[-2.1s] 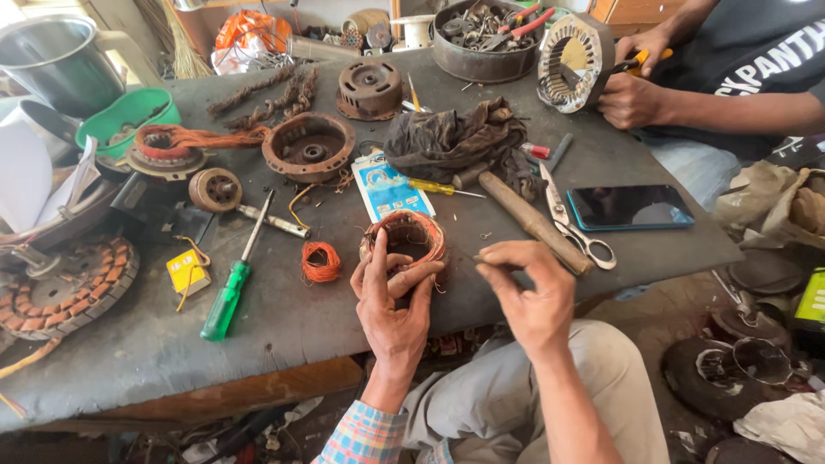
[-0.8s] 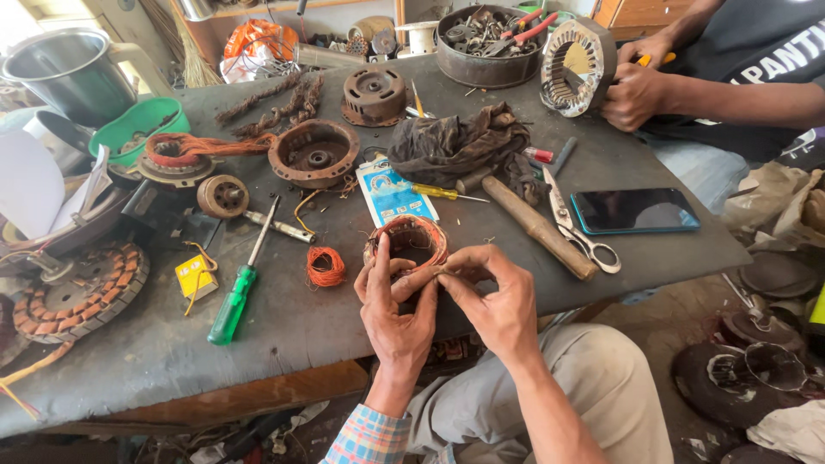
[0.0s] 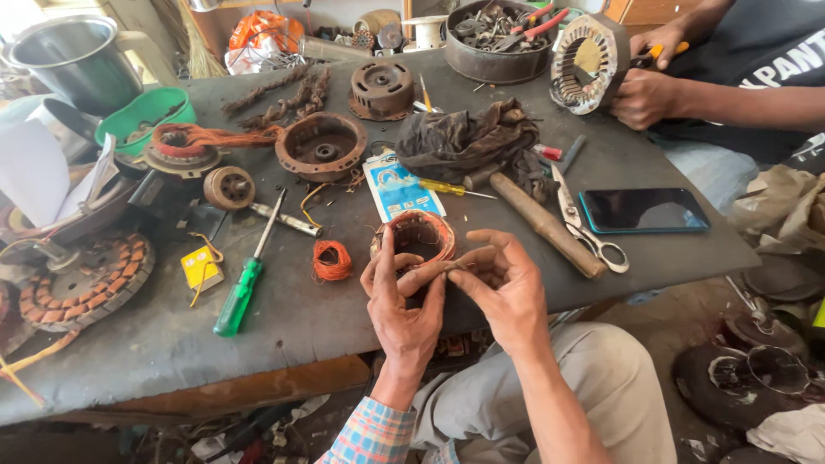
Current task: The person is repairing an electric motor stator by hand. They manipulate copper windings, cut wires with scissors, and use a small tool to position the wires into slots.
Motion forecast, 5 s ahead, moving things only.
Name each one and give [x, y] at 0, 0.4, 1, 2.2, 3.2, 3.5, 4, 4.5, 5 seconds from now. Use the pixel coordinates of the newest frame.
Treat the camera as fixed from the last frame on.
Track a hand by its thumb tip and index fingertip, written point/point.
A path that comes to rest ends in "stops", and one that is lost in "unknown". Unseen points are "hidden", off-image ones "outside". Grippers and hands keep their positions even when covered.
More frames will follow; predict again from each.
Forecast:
reddish-brown sandpaper strip: [469, 264] [527, 245] [480, 260] [481, 275] [463, 273] [513, 241] [467, 261] [471, 269] [495, 257]
right hand: [449, 276]/[467, 234] [502, 236]/[528, 219] [465, 262]/[481, 239] [461, 274]/[466, 261] [446, 279]/[453, 263] [486, 237]/[502, 219] [441, 272]/[454, 232] [450, 284]/[465, 232] [474, 258]/[482, 237]

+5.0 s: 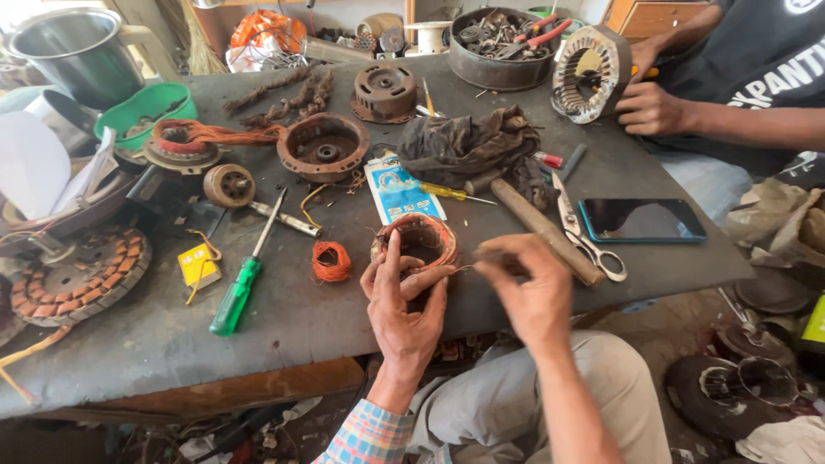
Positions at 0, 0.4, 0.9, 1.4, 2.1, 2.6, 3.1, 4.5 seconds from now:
reddish-brown sandpaper strip: [503, 263] [478, 276] [519, 276] [475, 280] [480, 282] [526, 245] [515, 253] [478, 278]
right hand: [482, 263]/[491, 243] [456, 280]/[465, 263] [490, 285]/[502, 272] [454, 281]/[460, 267] [455, 284]/[462, 275] [503, 256]/[527, 221] [492, 249]/[509, 225] [453, 284]/[467, 269]

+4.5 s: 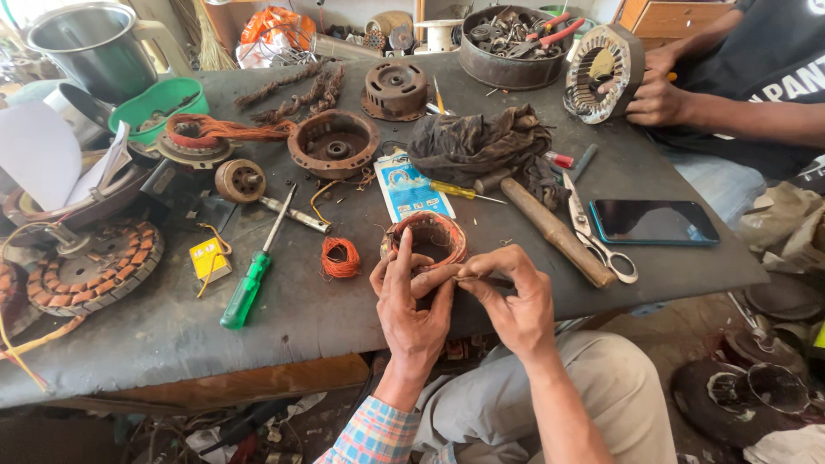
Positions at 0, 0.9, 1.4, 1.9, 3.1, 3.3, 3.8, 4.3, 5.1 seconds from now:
small stator with copper windings: [427, 242] [430, 242] [427, 242] [425, 243] [435, 263] [439, 256] stops
reddish-brown sandpaper strip: [487, 277] [507, 260] [486, 268] [499, 265] hidden hidden hidden hidden [484, 271]
right hand: [462, 283]/[477, 268] [492, 247]/[500, 243] [460, 279]/[476, 240] [479, 269]/[488, 251] [482, 304]/[474, 292] [474, 299]/[465, 292] [524, 321]/[522, 307] [468, 286]/[468, 274] [465, 286]/[471, 262]

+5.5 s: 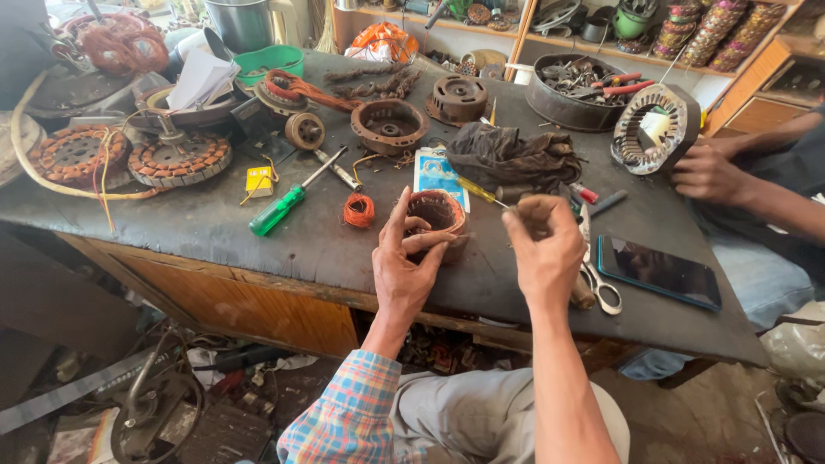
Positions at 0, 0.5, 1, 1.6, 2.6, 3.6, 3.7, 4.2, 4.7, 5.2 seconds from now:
reddish-brown sandpaper strip: [528, 219] [473, 236] [510, 236] [472, 232] [514, 219] stops
right hand: [501, 216]/[515, 205] [454, 239]/[463, 227] [483, 243]/[496, 232] [454, 244]/[462, 227] [460, 259]/[468, 251] [460, 240]/[461, 233] [460, 239]/[462, 230] [452, 244]/[459, 235] [460, 248]/[452, 253] [452, 247]/[459, 237]

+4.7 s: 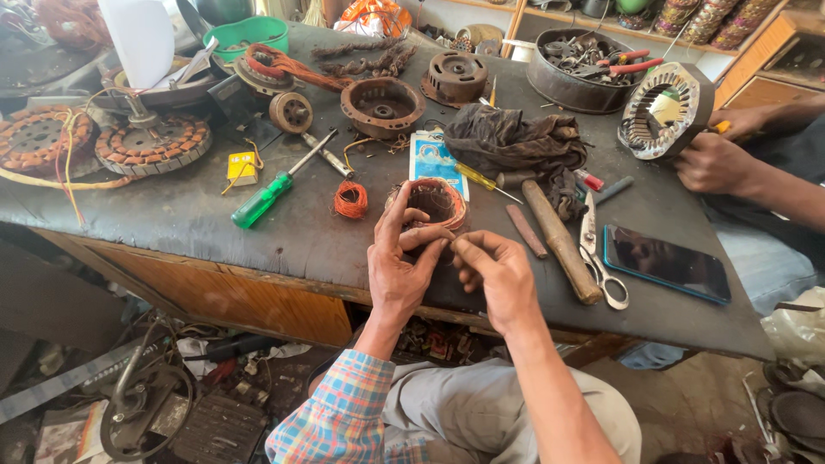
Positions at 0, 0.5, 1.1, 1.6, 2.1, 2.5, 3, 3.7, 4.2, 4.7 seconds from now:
right hand: [459, 244]/[451, 250] [451, 246]/[460, 235] [472, 242]/[463, 242] [454, 244]/[462, 240] [461, 245]/[468, 228] [455, 243]/[456, 246] [459, 247]/[468, 231] [463, 246]/[469, 235] [463, 242]/[452, 249] [455, 246]/[466, 240]

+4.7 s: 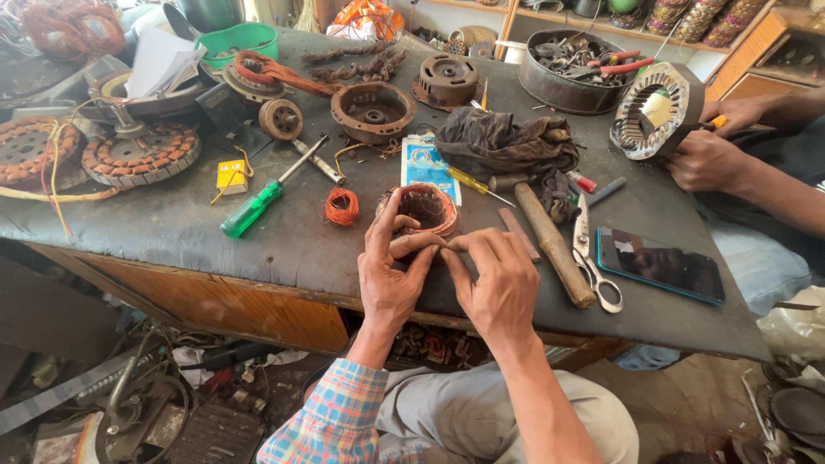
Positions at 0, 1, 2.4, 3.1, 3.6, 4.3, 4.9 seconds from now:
right hand: [445, 251]/[456, 244] [461, 254]/[449, 260] [448, 251]/[459, 244] [449, 252]/[460, 242] [459, 249]/[446, 259] [452, 251]/[452, 255] [450, 253]/[460, 244]

